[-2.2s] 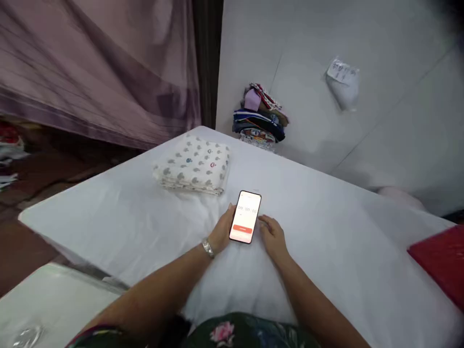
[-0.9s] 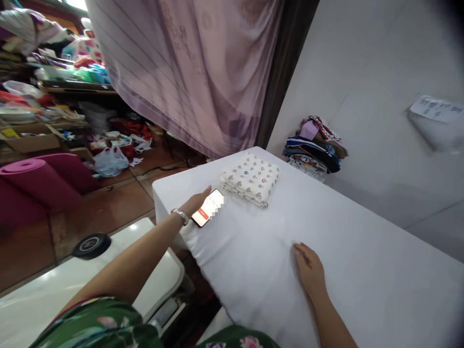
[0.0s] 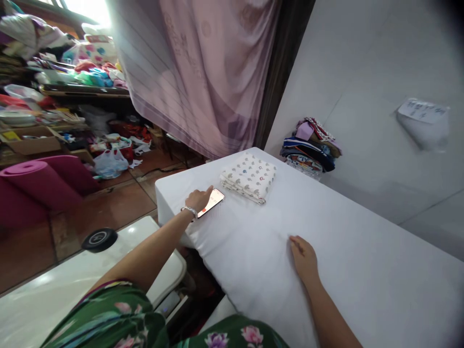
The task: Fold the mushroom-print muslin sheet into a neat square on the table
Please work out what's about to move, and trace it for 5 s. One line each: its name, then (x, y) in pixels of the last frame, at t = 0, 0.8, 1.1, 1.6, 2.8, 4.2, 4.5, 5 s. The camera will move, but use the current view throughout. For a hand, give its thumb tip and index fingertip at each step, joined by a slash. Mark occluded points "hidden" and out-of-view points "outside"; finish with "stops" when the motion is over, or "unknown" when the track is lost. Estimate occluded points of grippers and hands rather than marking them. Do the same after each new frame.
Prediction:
mushroom-print muslin sheet: (249, 176) (250, 171) (256, 172) (340, 258) (371, 309) (320, 264) (336, 269) (358, 280)
right hand: (293, 244)/(289, 239) (292, 243)/(286, 236) (295, 239)/(290, 235) (415, 290)/(406, 281) outside (390, 270)/(380, 261) (439, 301)/(422, 288) outside

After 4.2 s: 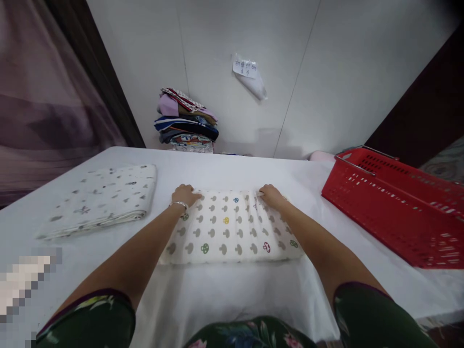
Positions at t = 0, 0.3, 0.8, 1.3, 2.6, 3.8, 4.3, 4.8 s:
mushroom-print muslin sheet: (231, 227) (233, 227) (234, 230) (241, 239) (240, 238) (239, 248) (242, 246) (253, 158)
left hand: (204, 195)/(194, 192) (196, 196)/(191, 190) (212, 271)/(218, 242) (262, 212)/(258, 210) (243, 234)/(246, 239) (242, 260)/(236, 257) (228, 227)/(223, 227) (22, 109)/(34, 95)
right hand: (264, 196)/(259, 194) (280, 198)/(275, 196) (309, 260)/(298, 255) (296, 330)/(285, 328) (260, 235)/(252, 237) (252, 257)/(245, 261) (262, 255)/(254, 258) outside/(454, 115)

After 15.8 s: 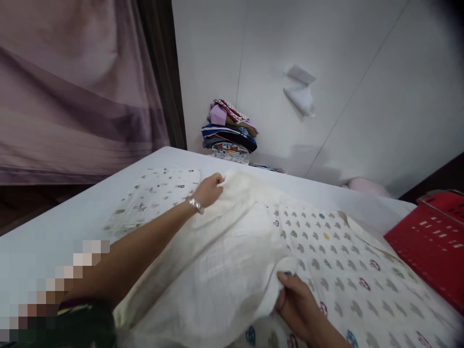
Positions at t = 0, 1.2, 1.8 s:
mushroom-print muslin sheet: (283, 253) (312, 339) (305, 318)
left hand: (220, 191)/(223, 186) (243, 346)/(247, 342) (243, 321)/(244, 314)
right hand: (278, 274)/(268, 288) outside/(252, 336) (270, 347)/(257, 339)

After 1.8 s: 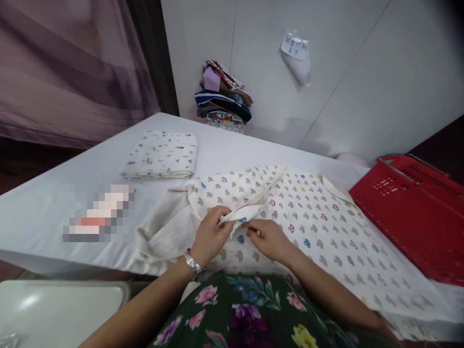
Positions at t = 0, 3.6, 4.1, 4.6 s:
mushroom-print muslin sheet: (272, 217) (244, 220) (248, 214) (251, 226)
right hand: (249, 232)/(241, 229) (284, 182)/(283, 182) (328, 172)/(324, 169) (305, 189)/(305, 189)

